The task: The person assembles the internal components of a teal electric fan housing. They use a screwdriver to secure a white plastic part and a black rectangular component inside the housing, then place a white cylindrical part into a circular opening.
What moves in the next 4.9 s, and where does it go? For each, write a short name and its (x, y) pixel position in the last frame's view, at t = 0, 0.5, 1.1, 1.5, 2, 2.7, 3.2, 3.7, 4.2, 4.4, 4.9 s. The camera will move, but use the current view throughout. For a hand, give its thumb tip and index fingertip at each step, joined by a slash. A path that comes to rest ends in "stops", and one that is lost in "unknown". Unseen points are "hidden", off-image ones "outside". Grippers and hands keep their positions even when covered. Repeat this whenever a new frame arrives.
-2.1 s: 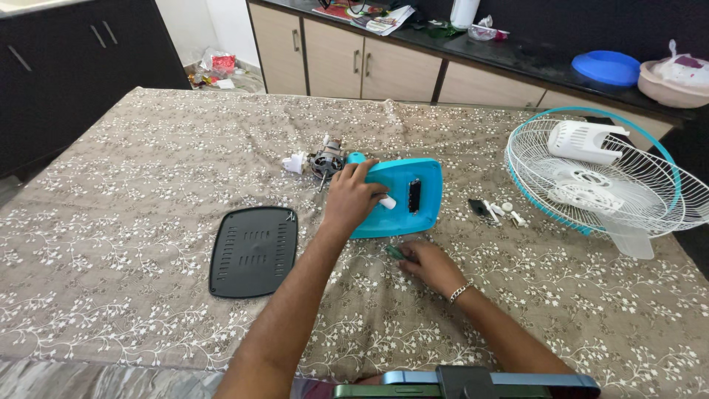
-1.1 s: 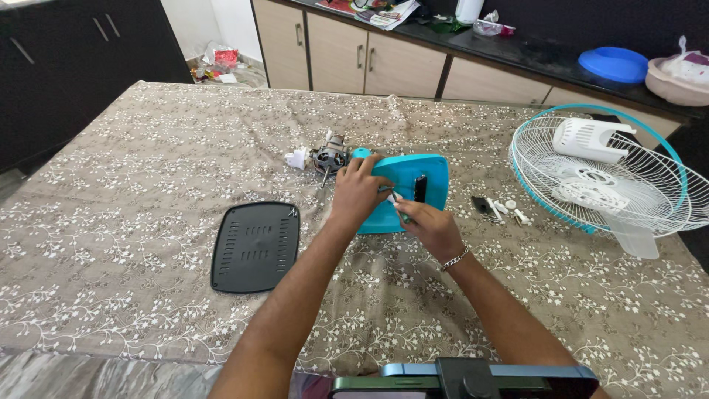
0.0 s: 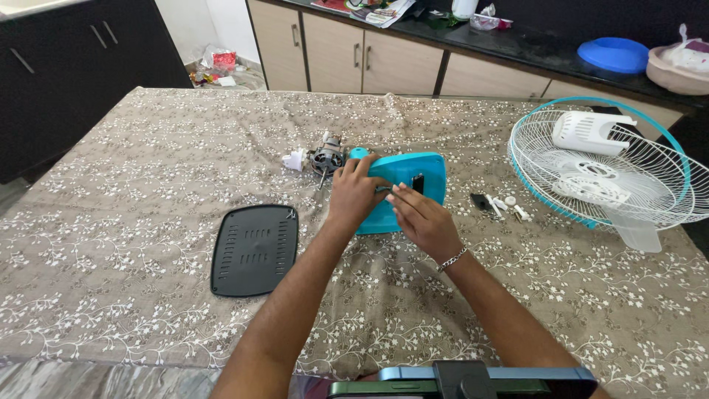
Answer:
right hand: (400, 212)/(390, 198) (396, 226)/(384, 212) (400, 218)/(386, 206) (400, 218)/(385, 207) (395, 221)/(383, 210) (398, 215)/(385, 208) (402, 217)/(385, 209) (398, 218)/(384, 210) (399, 219)/(385, 208) (400, 220)/(385, 212) (399, 214)/(392, 203)

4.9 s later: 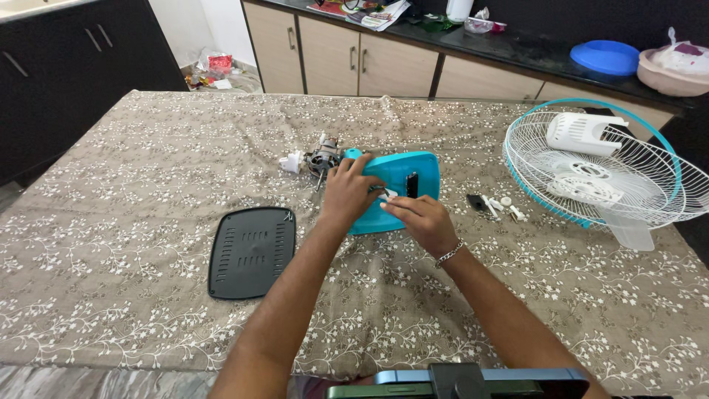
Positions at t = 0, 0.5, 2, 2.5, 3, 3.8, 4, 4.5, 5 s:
green-handled screwdriver: (389, 201) (450, 210) (468, 249) stops
small metal screws: (288, 216) (288, 216) (287, 219) (289, 217) (289, 219) (375, 252) (382, 259) (391, 251) (392, 249)
left hand: (380, 195)/(381, 187) (350, 188)/(336, 169) (287, 225)/(291, 215) (288, 219)/(289, 212) (289, 224)/(287, 215) (373, 255)/(373, 229) (371, 242)/(366, 237) (279, 217)/(276, 201) (285, 211)/(288, 200)
right hand: (395, 215)/(388, 204) (443, 215)/(441, 204) (404, 252)/(407, 245) (386, 255)/(389, 250) (373, 257)/(375, 254) (381, 242)/(364, 244) (382, 240)/(371, 242) (397, 230)/(382, 234) (401, 228)/(377, 233)

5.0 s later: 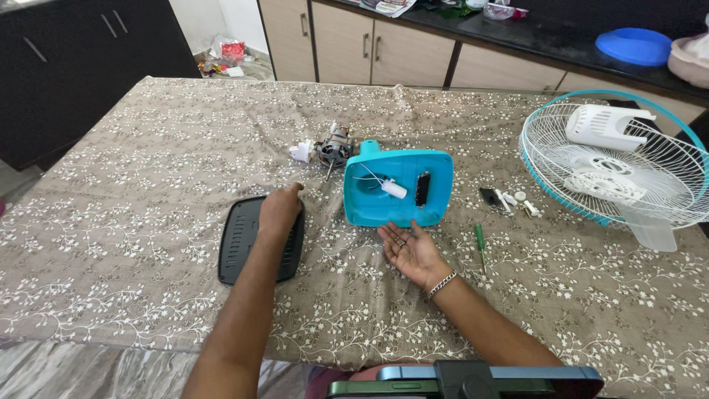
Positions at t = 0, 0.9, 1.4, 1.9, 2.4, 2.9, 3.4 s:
black vented base plate: (257, 239) (257, 239) (257, 239) (269, 239) (268, 234) (302, 186) (398, 203)
small metal screws: (403, 241) (404, 240) (466, 224) hidden hidden hidden hidden
left hand: (296, 199)/(299, 189) (381, 235)/(373, 217) (354, 199)/(342, 188) (272, 220)/(228, 208) (244, 204)/(240, 209) (256, 159)/(258, 150) (340, 184)/(349, 170)
right hand: (413, 219)/(388, 224) (416, 220)/(392, 225) (468, 201)/(471, 220) (477, 214)/(480, 214) (478, 217)/(483, 214) (457, 208)/(455, 213) (449, 203)/(448, 194)

